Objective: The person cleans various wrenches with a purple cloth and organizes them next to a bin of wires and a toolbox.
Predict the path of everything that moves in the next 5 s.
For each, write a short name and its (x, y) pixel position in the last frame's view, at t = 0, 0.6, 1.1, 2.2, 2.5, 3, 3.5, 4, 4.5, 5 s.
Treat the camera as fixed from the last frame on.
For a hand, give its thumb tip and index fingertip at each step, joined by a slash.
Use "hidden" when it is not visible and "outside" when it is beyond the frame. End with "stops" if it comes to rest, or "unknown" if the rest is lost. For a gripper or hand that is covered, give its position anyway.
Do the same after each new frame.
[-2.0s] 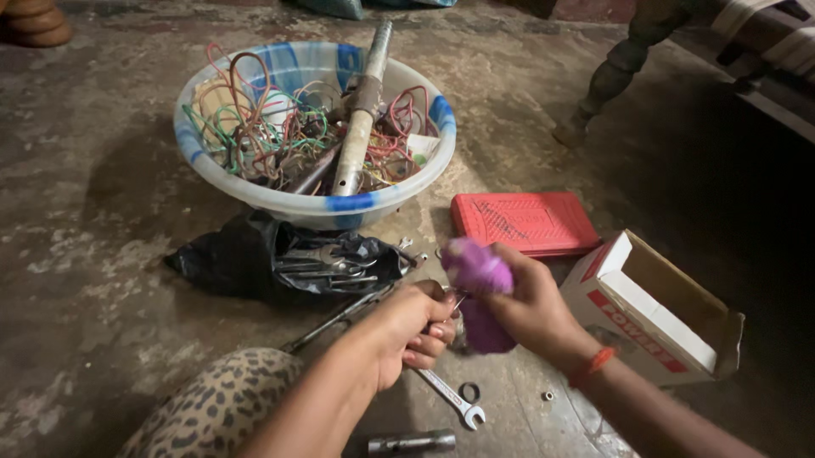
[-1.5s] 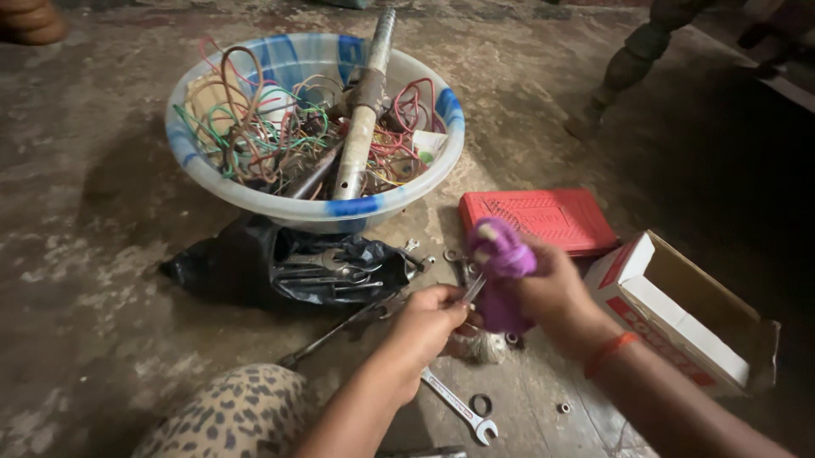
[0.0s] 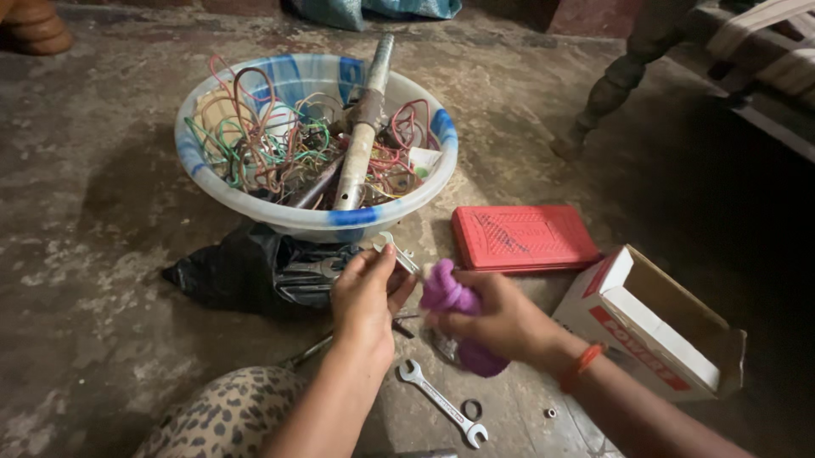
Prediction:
purple cloth: (456, 309) (373, 251) (428, 256) (497, 299) (487, 255) (462, 283) (457, 272) (459, 262) (506, 269) (500, 268)
small shiny open-ended wrench: (402, 258) hidden hidden (344, 272) stops
dull steel open-ended wrench: hidden (373, 293) (373, 293) (408, 278) (414, 275) (436, 287) (431, 277) (449, 287) (466, 278) (466, 266)
left hand: (391, 248)/(390, 256) (349, 241)/(321, 234) (366, 247)/(330, 230) (406, 321)/(412, 316) (406, 291)/(407, 281) (440, 290)/(442, 301) (438, 280)/(437, 292) (455, 306)/(455, 319) (462, 295)/(453, 295) (457, 290)/(455, 292)
right hand: (430, 322)/(431, 302) (387, 264)/(370, 243) (426, 257)/(416, 230) (430, 331)/(418, 296) (469, 234)/(484, 214) (448, 276)/(462, 249) (449, 259)/(459, 243) (449, 270)/(470, 251) (549, 220)/(517, 226) (518, 238)/(496, 248)

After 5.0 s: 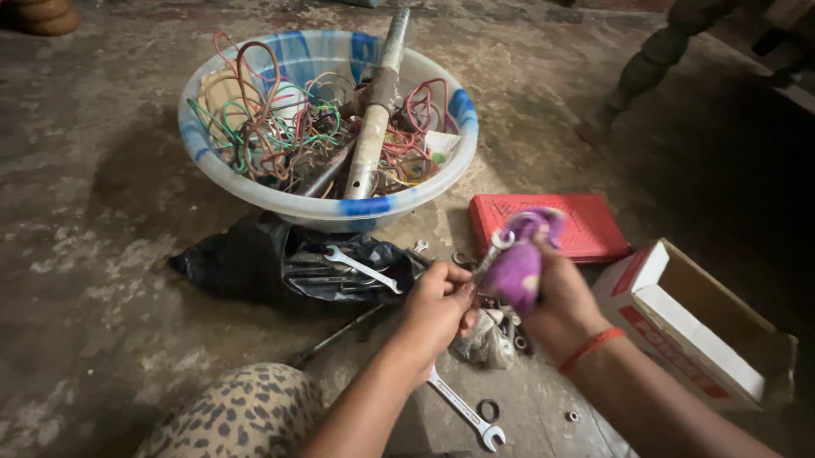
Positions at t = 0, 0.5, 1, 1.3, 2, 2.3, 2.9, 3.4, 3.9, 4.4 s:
purple cloth: (522, 261) (465, 269) (461, 246) (445, 242) (404, 251) (392, 252) (435, 283) (473, 265) (482, 278) (493, 272)
dull steel open-ended wrench: (488, 260) (463, 238) (435, 224) (412, 229) hidden hidden (314, 275) stops
left hand: (476, 284)/(474, 286) (439, 291)/(442, 267) (436, 245)/(417, 242) (433, 254)/(424, 229) (370, 252)/(347, 236) (364, 244)/(306, 210) (395, 311)/(399, 313) (404, 310)/(408, 314) (460, 283)/(467, 292) (459, 278)/(457, 291)
right hand: (543, 230)/(519, 240) (461, 251)/(452, 254) (454, 266)/(461, 269) (444, 271)/(450, 246) (423, 271)/(411, 243) (396, 270)/(385, 254) (447, 303)/(440, 280) (461, 261)/(478, 248) (466, 279)/(468, 245) (475, 286)/(476, 264)

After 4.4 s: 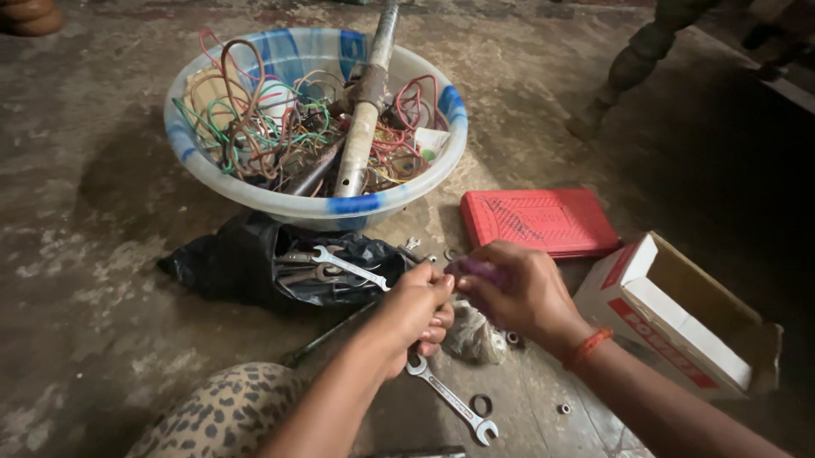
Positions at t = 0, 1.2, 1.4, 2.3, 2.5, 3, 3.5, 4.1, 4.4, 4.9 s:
purple cloth: (481, 271) (499, 272) (509, 261) (443, 276) (434, 269) (438, 250) (363, 235) (469, 315) (474, 366) (521, 304)
rusty brown wrench: (448, 277) (465, 267) (468, 265) (429, 242) (420, 255) (385, 244) (356, 258) (324, 274) stops
large shiny open-ended wrench: (452, 398) (452, 398) (452, 398) (452, 398) (452, 398) (452, 398) (452, 398) (452, 398) (452, 398) (469, 326)
left hand: (448, 277)/(446, 290) (471, 300)/(464, 314) (456, 284)/(465, 269) (440, 244)/(440, 234) (419, 240)/(417, 238) (351, 227)/(351, 227) (338, 239)/(326, 218) (432, 319)/(441, 311) (428, 375)/(440, 362) (429, 345)/(443, 323)
right hand: (464, 285)/(464, 263) (528, 228)/(505, 247) (551, 230)/(513, 243) (422, 293)/(436, 238) (419, 291)/(426, 252) (432, 256)/(425, 231) (361, 247)/(357, 221) (466, 332)/(460, 300) (476, 390)/(463, 364) (523, 295)/(522, 282)

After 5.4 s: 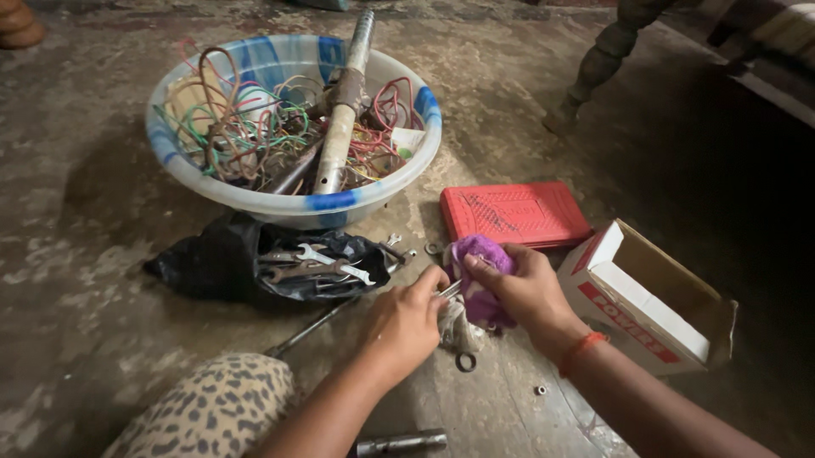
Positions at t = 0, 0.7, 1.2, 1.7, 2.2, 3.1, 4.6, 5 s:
purple cloth: (483, 274) (468, 262) (486, 272) (476, 250) (503, 236) (443, 256) (362, 237) (398, 253)
large shiny open-ended wrench: (450, 290) (447, 298) (446, 282) (439, 282) (447, 245) (413, 252) hidden (328, 253)
left hand: (440, 298)/(440, 285) (440, 301)/(436, 300) (436, 287)/(433, 279) (441, 288)/(432, 270) (435, 263)/(443, 257) (412, 257)/(412, 244) (323, 233)/(309, 218) (374, 254)/(349, 226)
right hand: (472, 259)/(474, 260) (469, 278)/(461, 249) (480, 280)/(478, 269) (480, 266)/(473, 226) (530, 225)/(501, 218) (442, 268)/(441, 243) (357, 252)/(358, 214) (403, 268)/(396, 234)

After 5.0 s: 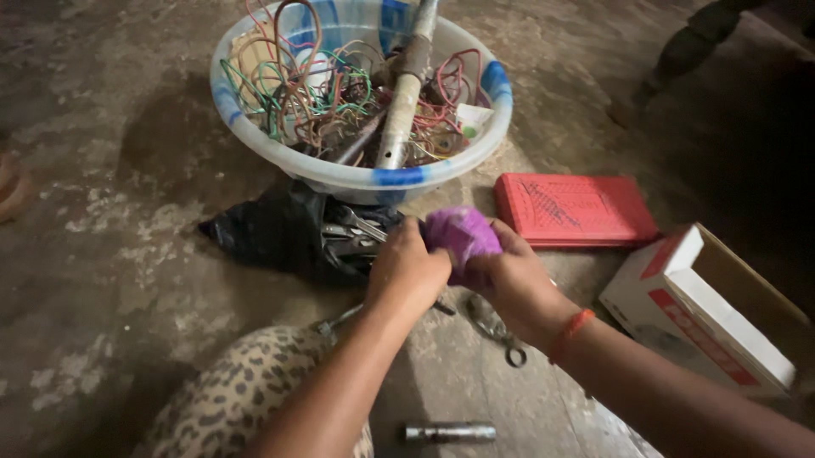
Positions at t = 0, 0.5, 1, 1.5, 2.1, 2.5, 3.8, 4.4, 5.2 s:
purple cloth: (462, 242) (494, 359) (556, 279) (521, 282) (492, 292) (478, 293) (413, 222) (475, 266) (512, 283)
tubular steel socket wrench: (450, 433) (450, 433) (492, 311) (500, 339) (473, 293) (452, 259) hidden (363, 214) (363, 214)
left hand: (436, 241)/(409, 209) (442, 432)/(443, 385) (488, 320)/(472, 312) (493, 294)/(519, 309) (454, 255)/(471, 251) (430, 245)/(463, 250) (364, 189)/(355, 187) (425, 296)/(426, 285) (479, 279)/(482, 264)
right hand: (468, 258)/(461, 222) (502, 385)/(496, 340) (569, 318)/(566, 260) (507, 271)/(508, 258) (483, 292)/(492, 261) (468, 307)/(478, 271) (404, 223)/(396, 206) (472, 274)/(460, 262) (495, 314)/(488, 250)

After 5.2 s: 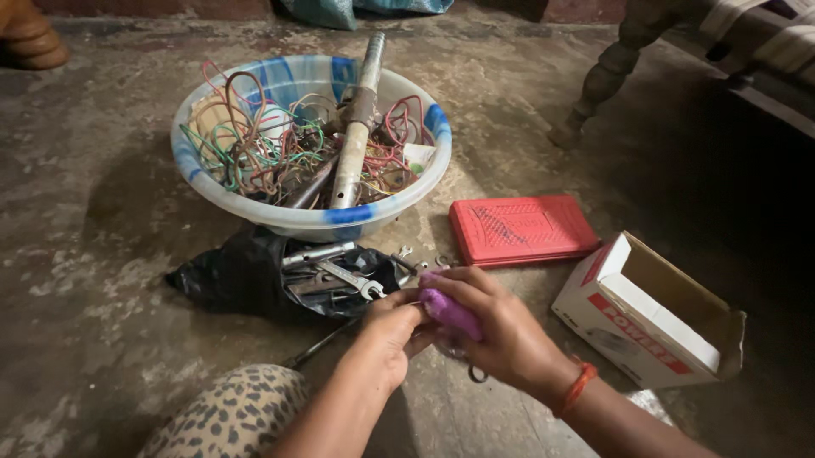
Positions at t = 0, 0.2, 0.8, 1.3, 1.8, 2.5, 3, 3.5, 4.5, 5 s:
purple cloth: (450, 309) (451, 306) (579, 311) (624, 319) (664, 326) (609, 297) (519, 318) (500, 318) (465, 283) (525, 286)
white and red cardboard box: (649, 312) (649, 312) (649, 312) (649, 312) (640, 281) (590, 251) stops
left hand: (433, 307)/(435, 292) (434, 312)/(439, 296) (514, 281)/(509, 276) (694, 285)/(677, 279) (638, 280)/(634, 282) (529, 282)/(543, 248) (464, 325)/(481, 311) (474, 273)/(462, 265) (437, 277)/(484, 302) (491, 282)/(500, 319)
right hand: (437, 340)/(425, 280) (447, 319)/(439, 288) (567, 298)/(552, 283) (656, 355)/(680, 340) (642, 339)/(659, 312) (600, 283)/(601, 267) (509, 332)/(516, 309) (476, 295)/(475, 290) (447, 268)/(458, 252) (533, 228)/(517, 250)

